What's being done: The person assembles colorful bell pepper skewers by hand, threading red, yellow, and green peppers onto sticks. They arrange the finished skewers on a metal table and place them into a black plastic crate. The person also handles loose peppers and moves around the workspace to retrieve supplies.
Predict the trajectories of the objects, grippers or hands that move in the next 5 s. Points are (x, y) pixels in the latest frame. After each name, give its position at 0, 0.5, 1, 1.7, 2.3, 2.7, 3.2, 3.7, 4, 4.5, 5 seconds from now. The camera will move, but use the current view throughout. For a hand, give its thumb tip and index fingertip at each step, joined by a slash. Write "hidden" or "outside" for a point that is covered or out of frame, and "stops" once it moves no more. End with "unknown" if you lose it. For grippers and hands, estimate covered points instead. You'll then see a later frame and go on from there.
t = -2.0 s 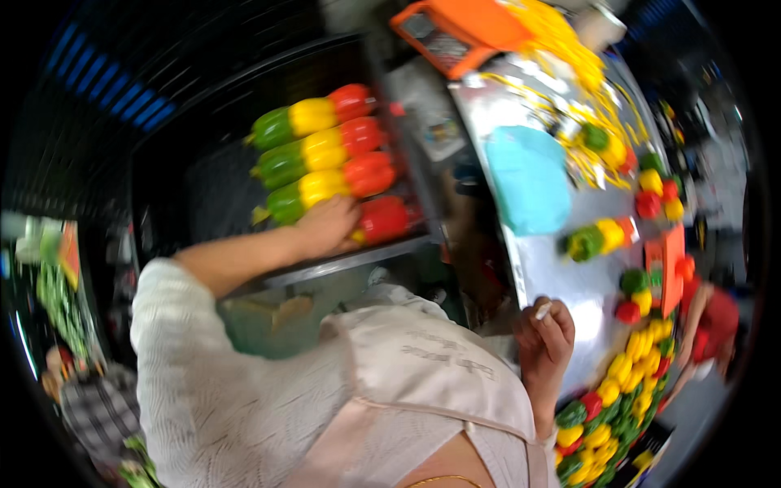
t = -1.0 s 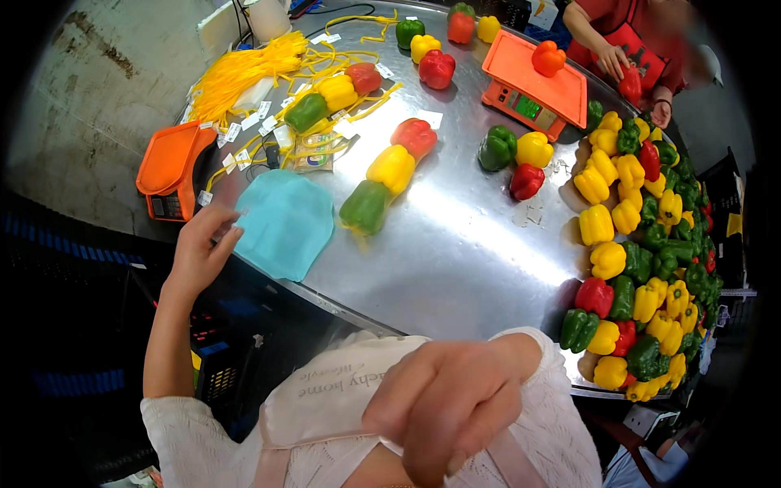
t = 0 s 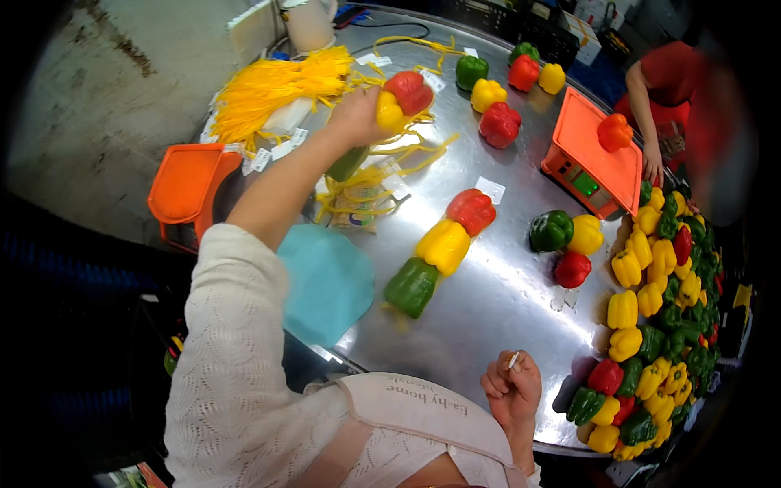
netted three-pepper pack: (381, 120) (190, 303) (198, 396) (175, 413) (160, 415) (175, 415) (153, 403) (151, 404) (152, 411) (153, 419) (170, 405)
white dental floss pick: (514, 360) (469, 380) (323, 444) (219, 442) (235, 453) (242, 455) (239, 435) (244, 425) (239, 431) (214, 468) (252, 421)
left hand: (391, 133)/(379, 90) (135, 275)/(199, 242) (177, 384)/(189, 353) (171, 412)/(185, 392) (153, 416)/(153, 384) (169, 423)/(172, 391) (151, 404)/(152, 381) (153, 410)/(151, 384) (154, 414)/(152, 391) (151, 426)/(149, 401) (157, 404)/(169, 401)
right hand: (515, 366)/(512, 369) (471, 389)/(474, 390) (324, 445)/(320, 449) (222, 444)/(221, 445) (236, 453)/(235, 455) (241, 458)/(246, 457) (244, 439)/(243, 439) (247, 428)/(246, 426) (243, 436)/(245, 434) (212, 472)/(214, 460) (252, 425)/(257, 421)

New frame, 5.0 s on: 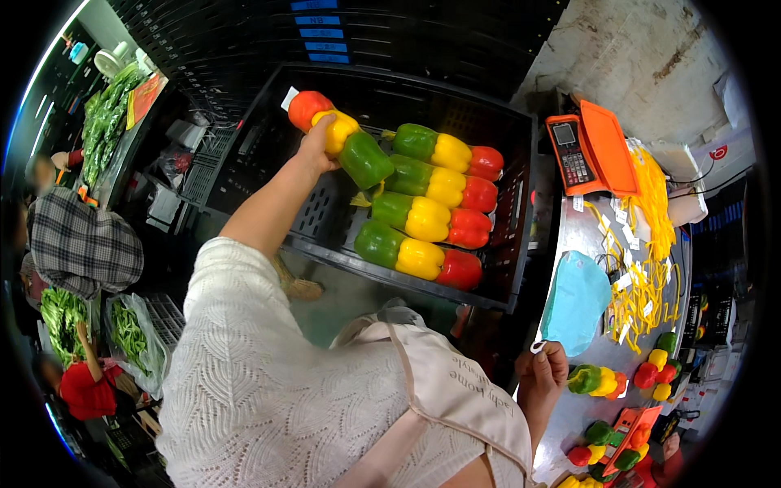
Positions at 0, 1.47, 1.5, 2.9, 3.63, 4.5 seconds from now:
netted three-pepper pack: (603, 382) (603, 382) (603, 382) (614, 278) (322, 156) (327, 151)
white dental floss pick: (538, 346) (539, 399) (540, 405) (550, 415) (520, 325) (529, 330)
left hand: (331, 113)/(331, 127) (596, 271)/(600, 263) (602, 290)/(605, 283) (618, 248)/(622, 261) (317, 143)/(317, 150) (329, 156)/(312, 173)
right hand: (542, 352)/(538, 351) (538, 410)/(536, 404) (539, 416)/(537, 410) (550, 419)/(550, 417) (520, 332)/(522, 331) (537, 342)/(532, 337)

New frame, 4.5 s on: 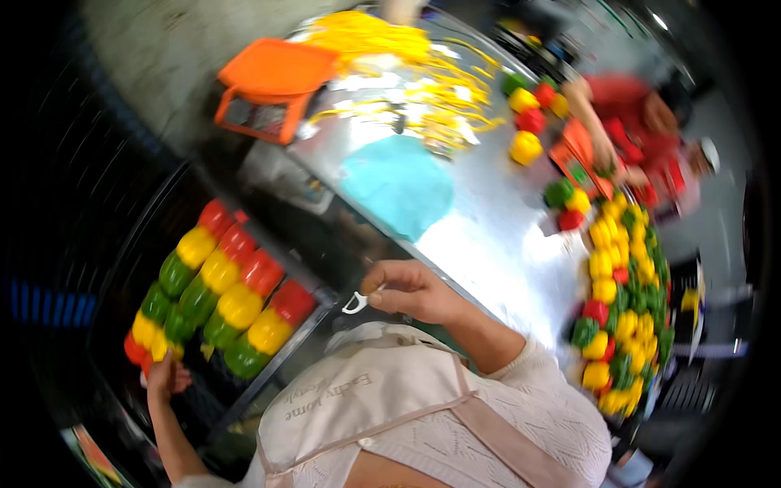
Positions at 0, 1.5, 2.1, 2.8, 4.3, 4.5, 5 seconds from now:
white dental floss pick: (356, 303) hidden (653, 353) (596, 325) hidden hidden hidden
small red bell pepper: hidden (568, 167) (568, 167) (542, 169) (534, 195) stops
left hand: (168, 346)/(179, 366) (518, 255)/(522, 248) (546, 178)/(547, 161) (536, 177)/(542, 160) (542, 210)/(560, 201) (540, 262)/(553, 256) (517, 290)/(523, 288)
right hand: (373, 302)/(369, 300) (670, 382)/(669, 379) (656, 349)/(647, 349) (599, 328)/(601, 329) (671, 350)/(667, 343) (663, 343)/(657, 338) (666, 350)/(660, 345)

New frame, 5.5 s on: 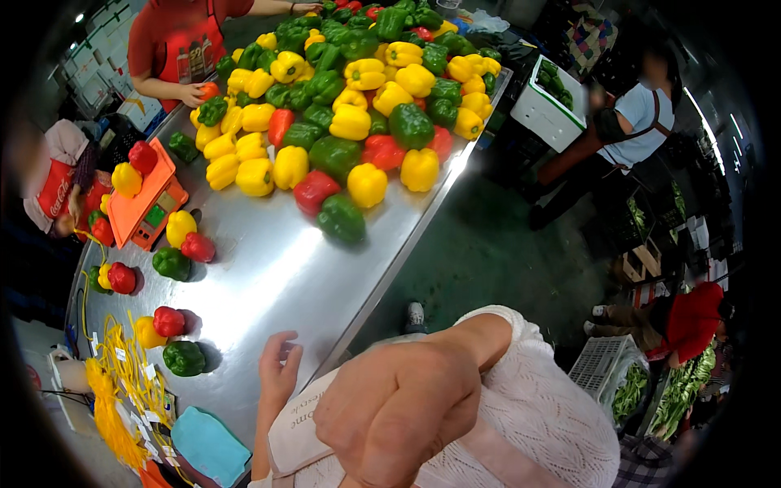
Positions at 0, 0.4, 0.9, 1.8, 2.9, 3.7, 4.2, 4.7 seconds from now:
left hand: (297, 350)/(293, 339) (379, 306)/(376, 293) (419, 267)/(418, 249) (421, 242)/(421, 228) (426, 243)/(426, 225) (427, 241)/(428, 225) (422, 247)/(423, 229) (418, 248)/(420, 232)
right hand: (414, 480)/(386, 486) (639, 268)/(632, 279) (653, 242)/(644, 245) (657, 226)/(658, 219) (667, 226)/(662, 220) (653, 228)/(653, 226) (635, 209)/(636, 203) (638, 209)/(631, 208)

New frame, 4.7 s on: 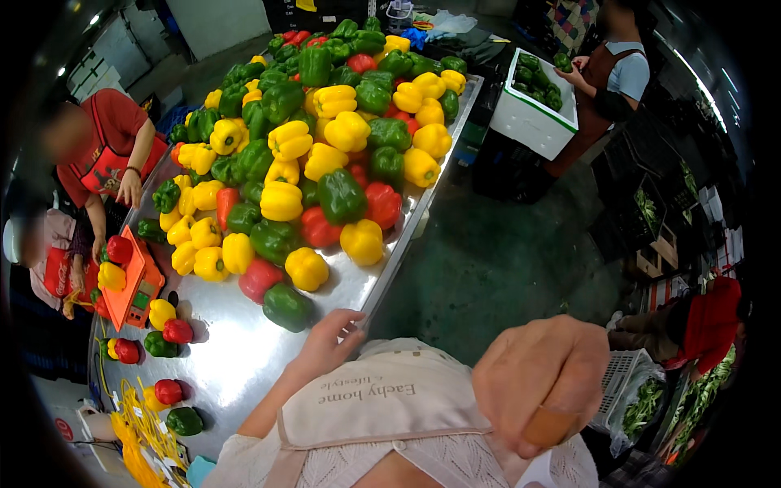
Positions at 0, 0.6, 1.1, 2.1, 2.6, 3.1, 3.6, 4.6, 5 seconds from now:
white dental floss pick: hidden hidden hidden hidden (435, 283) (430, 304) (431, 315) hidden hidden
right hand: (533, 455)/(526, 448) outside outside (490, 482)/(473, 466) (452, 297)/(442, 294) (444, 299)/(450, 291) (453, 297)/(478, 286) outside outside

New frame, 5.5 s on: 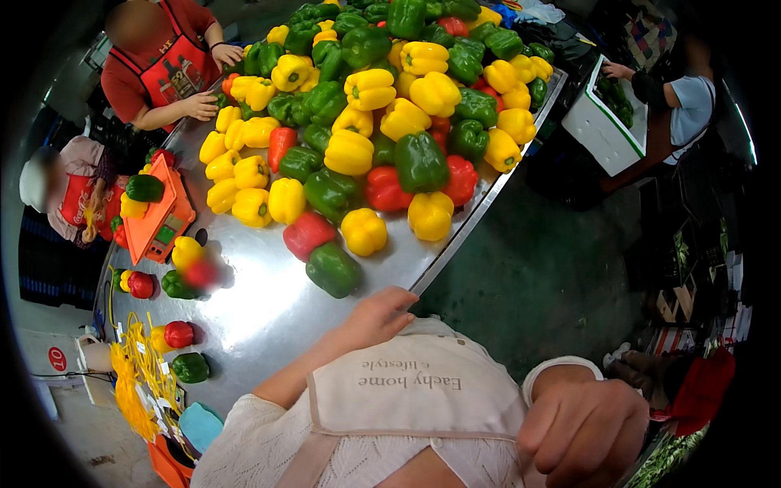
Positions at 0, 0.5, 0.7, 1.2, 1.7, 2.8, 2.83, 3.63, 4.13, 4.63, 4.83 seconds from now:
white dental floss pick: hidden (540, 258) (524, 239) (535, 263) hidden hidden hidden hidden hidden hidden hidden
yellow bell pepper: (434, 94) (434, 94) (434, 94) (434, 94) (434, 94) (434, 94) (434, 94) (440, 88) (150, 118) hidden hidden
left hand: (411, 320)/(416, 301) (409, 320)/(415, 301) (409, 321)/(415, 302) (411, 319)/(416, 301) (414, 318)/(418, 300) (394, 280)/(397, 260) (395, 266)/(397, 245) (450, 107)/(434, 70) (314, 34)/(283, 29) (457, 33)/(456, 22) (459, 43)/(458, 25)
right hand: outside (558, 267)/(556, 268) (544, 247)/(546, 249) (552, 248)/(555, 242) outside/(543, 486) (556, 487)/(574, 471) (571, 474)/(586, 458) (676, 86)/(675, 90) (634, 43)/(636, 49) (638, 47)/(636, 44) (638, 58)/(638, 58)

